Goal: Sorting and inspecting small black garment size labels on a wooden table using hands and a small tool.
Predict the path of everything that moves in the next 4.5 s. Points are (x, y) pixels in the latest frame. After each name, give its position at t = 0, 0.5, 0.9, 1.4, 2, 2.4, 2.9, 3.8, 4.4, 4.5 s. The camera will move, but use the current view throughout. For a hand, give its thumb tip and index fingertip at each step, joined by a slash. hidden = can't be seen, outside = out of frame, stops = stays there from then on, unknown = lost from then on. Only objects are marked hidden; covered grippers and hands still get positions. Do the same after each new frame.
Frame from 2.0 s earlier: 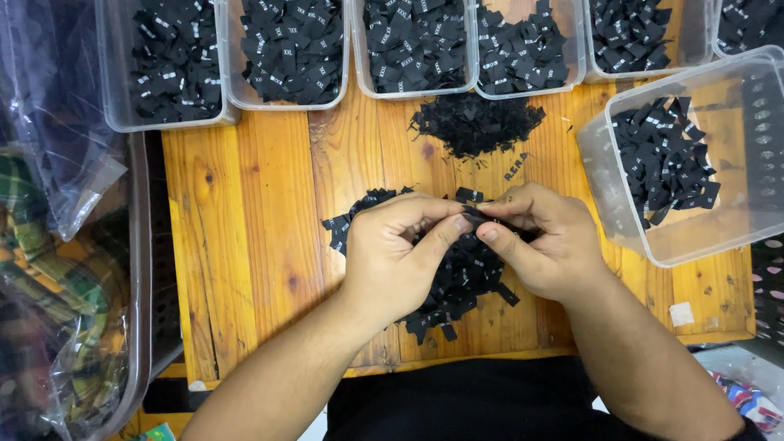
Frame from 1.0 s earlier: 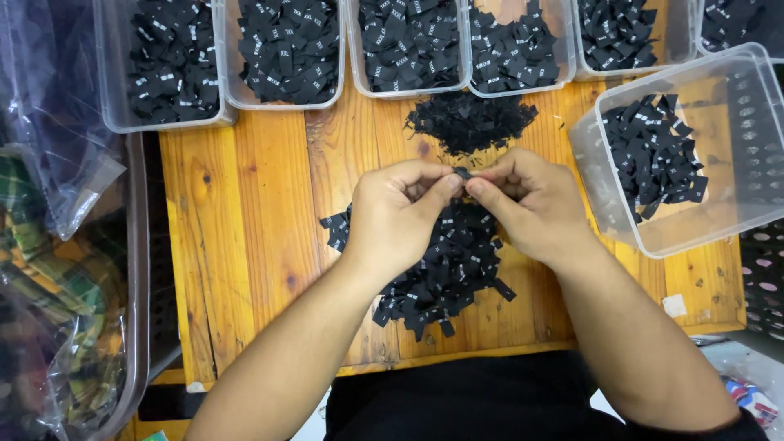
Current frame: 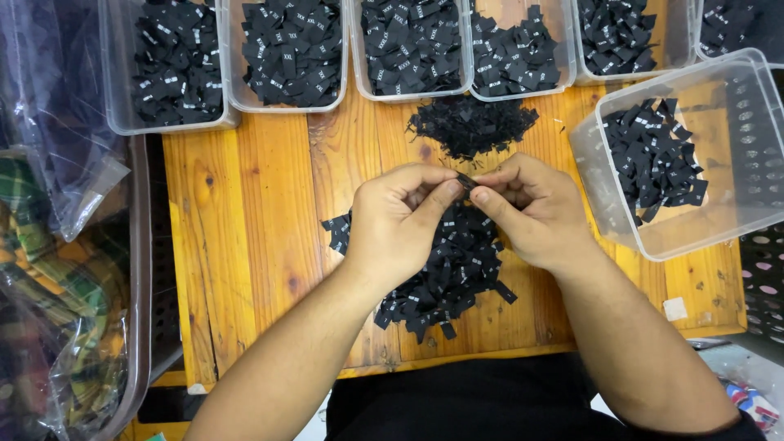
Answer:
black thread snips: (488, 192) (493, 196) (493, 197) (491, 193) (493, 194) (493, 193) (494, 196) (495, 195) (507, 172) (508, 170)
small black size label: (463, 181) (463, 183) (464, 185) (465, 181) (466, 183) (467, 182) (468, 182) (469, 182) (456, 174) (444, 172)
right hand: (479, 190)/(478, 183) (486, 198)/(485, 189) (483, 197)/(482, 188) (481, 187)/(483, 184) (483, 193)/(482, 186) (486, 192)/(485, 187) (484, 193)/(484, 184) (483, 194)/(484, 185) (506, 164)/(503, 152) (501, 168)/(499, 146)

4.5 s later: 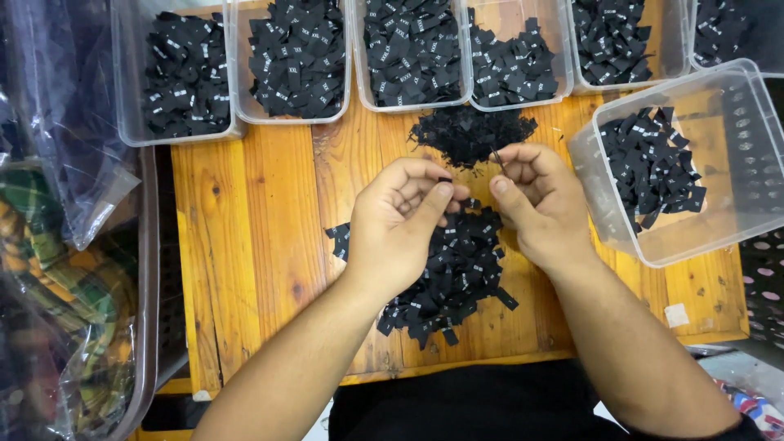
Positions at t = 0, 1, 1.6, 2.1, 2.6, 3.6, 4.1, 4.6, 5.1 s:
black thread snips: (508, 178) (523, 205) (530, 193) (524, 178) (541, 195) (503, 226) stops
small black size label: (445, 180) (476, 202) (471, 197) (450, 173) (464, 194) (461, 202) (462, 205) stops
left hand: (448, 186)/(452, 175) (466, 210)/(461, 199) (464, 201)/(464, 185) (441, 181)/(445, 171) (458, 198)/(459, 194) (449, 205)/(455, 195) (448, 207)/(454, 197) (456, 207)/(462, 200) (457, 210)/(464, 202)
right hand: (501, 176)/(499, 154) (469, 205)/(471, 190) (474, 195)/(479, 182) (489, 165)/(482, 157) (501, 177)/(505, 149) (497, 222)/(488, 202) (486, 227)/(484, 210) stops

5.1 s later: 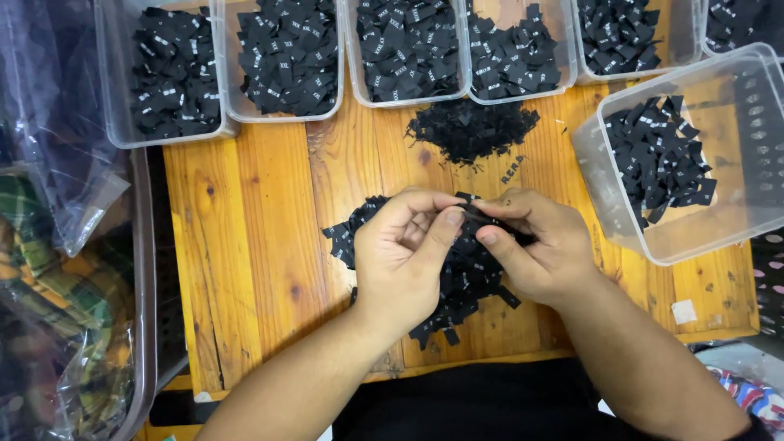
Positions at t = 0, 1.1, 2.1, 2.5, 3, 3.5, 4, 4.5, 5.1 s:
black thread snips: (499, 225) (500, 226) (501, 227) (500, 226) (500, 226) (498, 223) (492, 188) (494, 181) (511, 183)
small black size label: (464, 209) (465, 210) (467, 214) (468, 214) (467, 215) (464, 211) (463, 170) (461, 163) (453, 177)
left hand: (455, 210)/(462, 201) (453, 210)/(458, 202) (459, 214)/(462, 204) (461, 215)/(463, 205) (460, 215)/(462, 205) (458, 217)/(461, 204) (455, 176)/(461, 169) (454, 165)/(457, 160) (447, 179)/(452, 166)
right hand: (485, 226)/(480, 209) (485, 225)/(482, 212) (485, 225)/(481, 212) (484, 225)/(480, 211) (480, 224)/(478, 208) (479, 221)/(479, 206) (479, 185)/(478, 175) (475, 172)/(472, 164) (495, 178)/(487, 155)

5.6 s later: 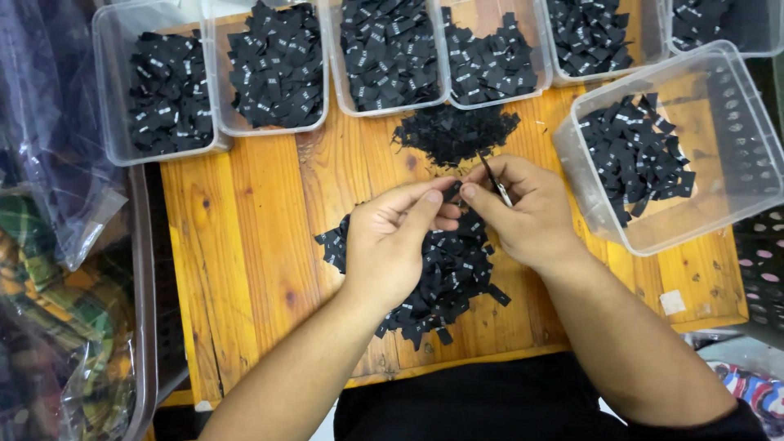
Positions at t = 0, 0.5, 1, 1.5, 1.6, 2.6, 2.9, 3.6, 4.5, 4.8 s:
black thread snips: (499, 186) (582, 215) (574, 208) (467, 190) (468, 180) (489, 183) (480, 201) (512, 162) (507, 174) (479, 206)
small black size label: (452, 190) (523, 191) hidden hidden hidden hidden hidden hidden hidden hidden
left hand: (435, 195)/(452, 175) (390, 178)/(388, 163) (406, 219)/(424, 200) (396, 222)/(410, 200) (391, 220)/(405, 211) (388, 206)/(399, 198) (408, 222)/(429, 208) (443, 232)/(449, 207) (428, 229)/(446, 209) (427, 232)/(448, 214)
right hand: (465, 183)/(469, 172) (540, 195)/(546, 186) (543, 201)/(566, 164) (482, 198)/(470, 186) (483, 190)/(472, 175) (475, 193)/(476, 178) (467, 208)/(458, 190) (476, 153)/(479, 156) (487, 169)/(481, 172) (484, 213)/(469, 195)

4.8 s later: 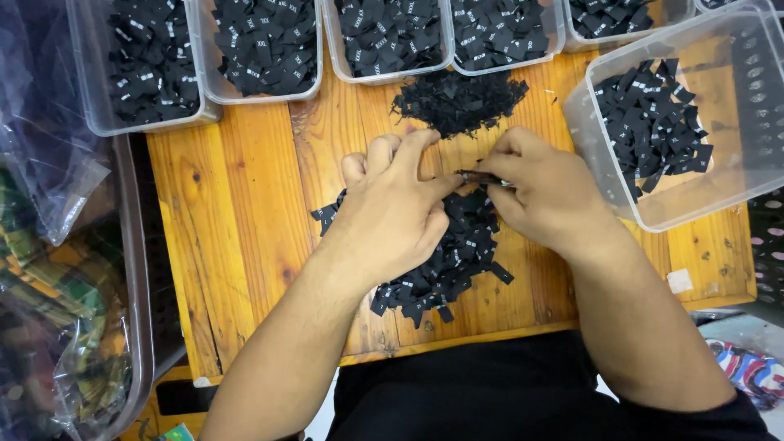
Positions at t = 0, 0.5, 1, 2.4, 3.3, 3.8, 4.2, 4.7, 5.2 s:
black thread snips: (488, 179) (482, 177) (474, 187) (506, 146) (516, 144) (513, 140) (515, 134) (517, 139) (480, 158)
small black size label: (464, 179) (457, 177) (454, 187) (454, 153) (459, 144) (459, 140) (456, 137) (435, 126) (374, 117)
left hand: (434, 205)/(456, 186) (424, 209)/(446, 194) (422, 219)/(436, 220) (449, 164)/(447, 141) (444, 150)/(452, 141) (441, 149)/(454, 138) (434, 141)/(446, 134) (420, 136)/(423, 126) (370, 140)/(363, 132)
right hand: (493, 186)/(477, 168) (488, 183)/(465, 165) (479, 192)/(453, 176) (467, 157)/(474, 89) (470, 154)/(475, 128) (469, 140)/(470, 128) (485, 119)/(478, 125) (491, 122)/(494, 139) (476, 165)/(464, 147)

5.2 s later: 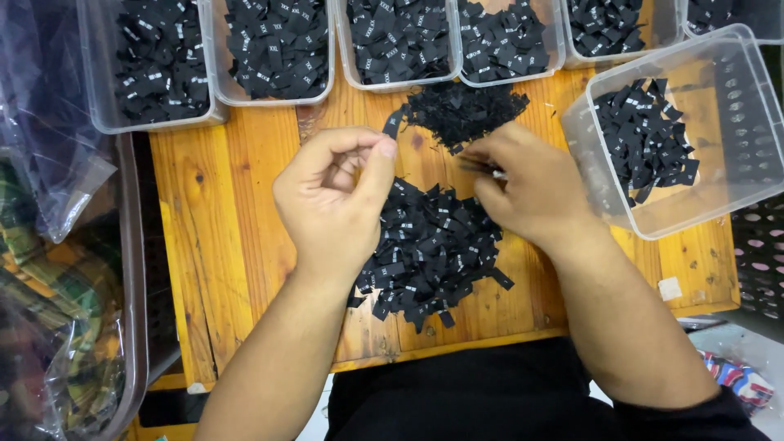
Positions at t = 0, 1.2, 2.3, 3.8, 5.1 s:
black thread snips: (485, 167) (544, 177) (510, 163) (491, 204) (482, 181)
small black size label: hidden (475, 177) (447, 164) (469, 188) (459, 165)
left hand: (387, 144)/(382, 136) (483, 188)/(481, 157) (443, 171)/(444, 157) (464, 189)/(465, 178) (456, 165)/(459, 158)
right hand: (481, 173)/(470, 155) (486, 176)/(489, 169) (517, 167)/(490, 134) (478, 207)/(481, 193) (469, 178)/(470, 173)

